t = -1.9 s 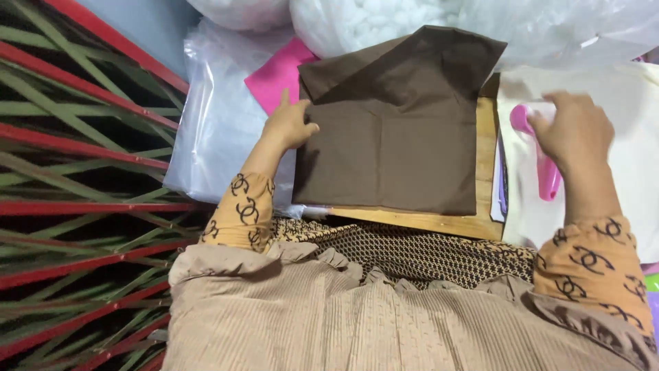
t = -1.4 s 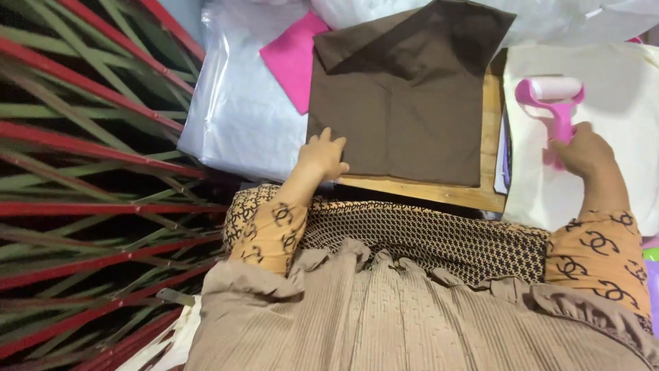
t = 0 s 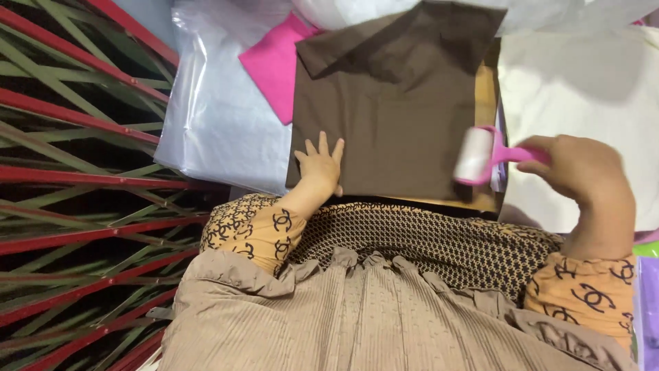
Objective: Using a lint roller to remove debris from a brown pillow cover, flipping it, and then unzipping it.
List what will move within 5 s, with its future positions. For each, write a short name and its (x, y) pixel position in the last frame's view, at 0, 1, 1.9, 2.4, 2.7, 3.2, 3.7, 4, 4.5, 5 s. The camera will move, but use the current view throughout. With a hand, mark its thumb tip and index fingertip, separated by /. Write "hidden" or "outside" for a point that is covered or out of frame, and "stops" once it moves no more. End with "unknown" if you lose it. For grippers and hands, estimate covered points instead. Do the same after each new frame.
pink lint roller: (496, 156) (485, 133) (389, 136) (404, 158) (472, 155) (467, 178) (445, 177) (461, 163) (456, 152) (483, 149)
left hand: (342, 196)/(340, 139) (330, 161)/(318, 121) (343, 172)/(332, 125) (354, 183)/(347, 129) (358, 180)/(348, 124) (351, 187)/(347, 126) (360, 187)/(354, 129) (362, 197)/(360, 135) (358, 177)/(346, 126) (346, 169)/(340, 120)
right hand: (516, 163)/(521, 153) (493, 133)/(514, 144) (408, 145)/(406, 126) (423, 170)/(420, 149) (495, 162)/(496, 147) (496, 193)/(489, 176) (464, 187)/(457, 173) (483, 176)/(477, 157) (475, 165)/(474, 146) (503, 155)/(508, 146)

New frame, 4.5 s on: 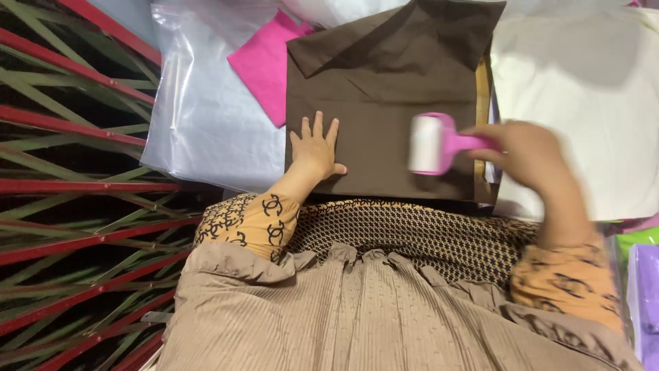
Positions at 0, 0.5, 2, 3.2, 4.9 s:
brown pillow cover: (386, 103) (386, 103) (386, 103) (388, 109) (409, 94)
pink lint roller: (446, 143) (474, 139) (475, 143) (441, 35) (574, 94)
left hand: (348, 171)/(335, 119) (337, 163)/(328, 114) (341, 173)/(336, 115) (331, 52)/(333, 52) (136, 137)/(161, 144)
right hand: (466, 155)/(465, 135) (495, 144)/(500, 134) (497, 150)/(500, 146) (474, 51)/(473, 21) (597, 176)/(574, 159)

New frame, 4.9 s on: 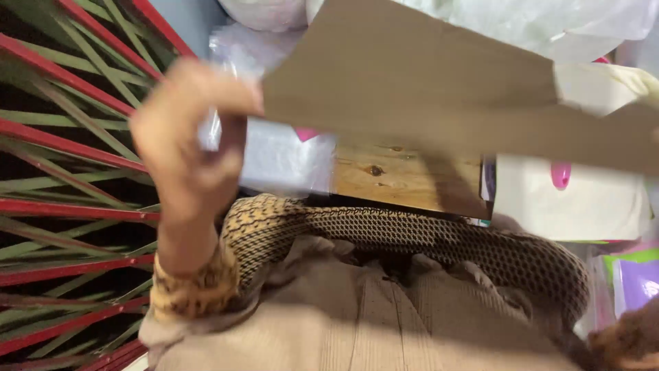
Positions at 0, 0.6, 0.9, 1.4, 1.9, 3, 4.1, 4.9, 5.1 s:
brown pillow cover: (422, 88) (404, 155) (409, 154) (412, 143) (403, 122) (396, 134) stops
pink lint roller: (560, 173) (560, 173) (560, 173) (560, 173) (560, 173) (474, 101) (485, 157) (391, 188) (465, 193)
left hand: (241, 98)/(261, 101) (330, 194)/(332, 184) (354, 121)/(348, 101) (352, 104)/(343, 91) (326, 58)/(329, 52) (351, 166)/(343, 124) (358, 188)/(347, 135) stops
right hand: (566, 177)/(547, 162) (460, 223)/(450, 208) (478, 136)/(483, 120) (493, 104)/(484, 103) (494, 72)/(483, 66) (500, 130)/(504, 116) (500, 166)/(501, 156) (419, 193)/(411, 183) (493, 201)/(488, 194)

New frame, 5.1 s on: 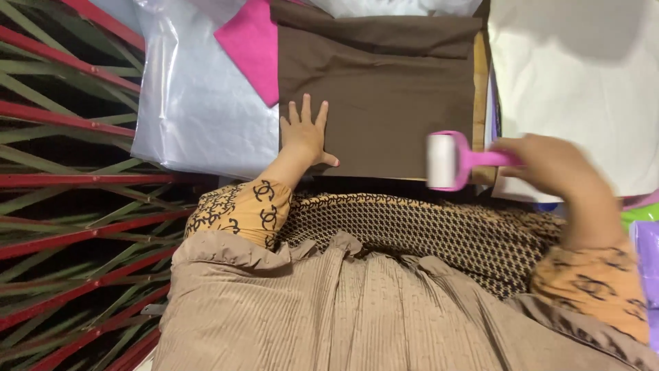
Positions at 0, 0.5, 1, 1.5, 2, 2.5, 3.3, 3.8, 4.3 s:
brown pillow cover: (378, 95) (378, 95) (378, 95) (378, 95) (378, 95) (378, 95) (374, 93) (362, 86) (298, 57)
pink lint roller: (462, 160) (417, 137) (408, 91) (389, 85) (554, 51) (550, 76) stops
left hand: (340, 166)/(324, 102) (343, 174)/(325, 120) (343, 142)/(326, 90) (345, 148)/(329, 92) (352, 144)/(337, 95) (354, 136)/(340, 102) (281, 11)/(285, 12) outside unknown
right hand: (495, 169)/(490, 160) (448, 150)/(443, 133) (440, 93)/(433, 75) (419, 91)/(416, 70) (566, 91)/(577, 70) (426, 138)/(428, 118) (436, 36)/(431, 36) (622, 61)/(614, 37) (433, 116)/(427, 80)

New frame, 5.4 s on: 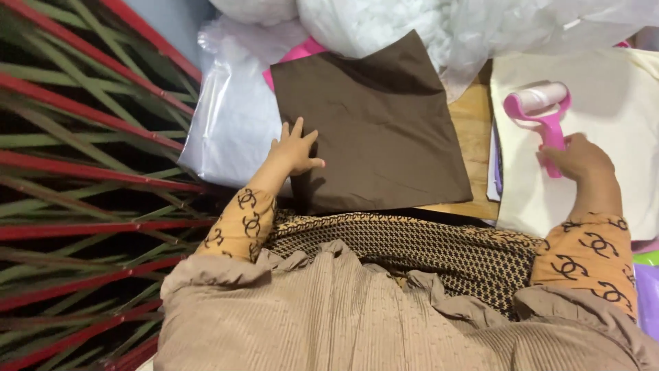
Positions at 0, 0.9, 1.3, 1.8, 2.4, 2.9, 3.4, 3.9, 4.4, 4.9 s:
pink lint roller: (545, 117) (493, 100) (419, 129) (393, 152) (415, 166) (404, 178) (382, 171) (377, 135) (400, 104) (496, 103)
left hand: (325, 163)/(316, 130) (325, 178)/(310, 130) (341, 183)/(324, 135) (346, 180)/(326, 125) (348, 192)/(337, 140) (349, 192)/(337, 138) (347, 205)/(339, 147) (335, 173)/(320, 132) (335, 174)/(317, 130) (328, 173)/(313, 132)
right hand: (541, 146)/(577, 143) (509, 107)/(511, 92) (450, 131)/(439, 121) (427, 158)/(411, 144) (448, 172)/(436, 165) (434, 184)/(420, 174) (418, 175)/(401, 163) (411, 139)/(405, 128) (434, 114)/(433, 103) (537, 110)/(537, 98)

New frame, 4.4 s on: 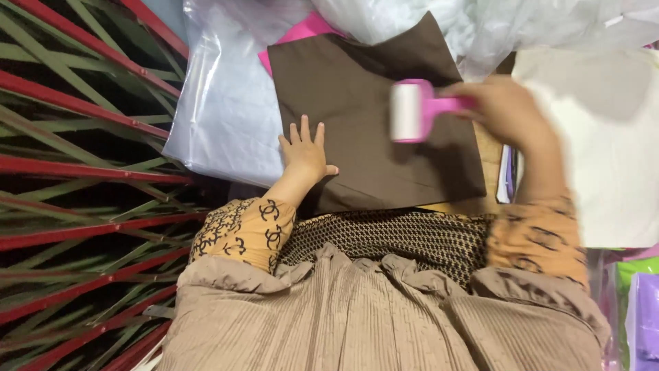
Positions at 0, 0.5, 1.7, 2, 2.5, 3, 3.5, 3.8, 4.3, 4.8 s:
brown pillow cover: (376, 122) (376, 122) (381, 130) (364, 129) (382, 84) (377, 117) stops
pink lint roller: (425, 108) (526, 111) (581, 134) (581, 134) (581, 134) (577, 127) (556, 97) (375, 140) (402, 115) (471, 115)
left hand: (338, 173)/(320, 125) (331, 172)/(316, 127) (273, 94)/(281, 92) (228, 38)/(224, 29) outside (346, 169)/(344, 129) (344, 172)/(337, 131) (344, 177)/(327, 133) (353, 172)/(332, 115) (362, 181)/(345, 127)
right hand: (453, 116)/(452, 104) (560, 117)/(559, 103) (462, 69)/(468, 53) (534, 130)/(558, 143) (481, 146)/(489, 148) (577, 163)/(606, 153) (570, 125)/(578, 106) (401, 141)/(393, 126) (431, 125)/(419, 105) (485, 126)/(484, 112)

